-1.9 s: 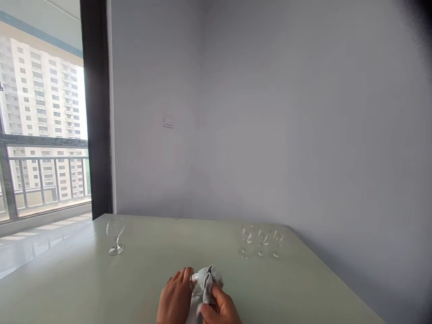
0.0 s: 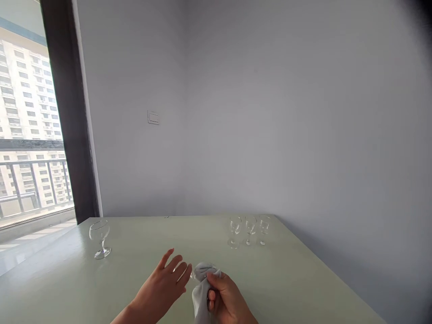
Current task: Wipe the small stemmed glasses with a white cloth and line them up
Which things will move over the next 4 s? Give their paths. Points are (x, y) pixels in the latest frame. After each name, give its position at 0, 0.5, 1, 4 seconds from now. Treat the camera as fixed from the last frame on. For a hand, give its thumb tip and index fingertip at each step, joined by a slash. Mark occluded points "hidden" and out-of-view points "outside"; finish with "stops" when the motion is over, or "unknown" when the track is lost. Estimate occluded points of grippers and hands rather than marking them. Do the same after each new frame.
small stemmed glass: hidden (182, 289) (171, 305) (178, 253)
left hand: (184, 281)/(193, 270) (167, 298)/(172, 295) (161, 313)/(155, 313) (183, 260)/(184, 261)

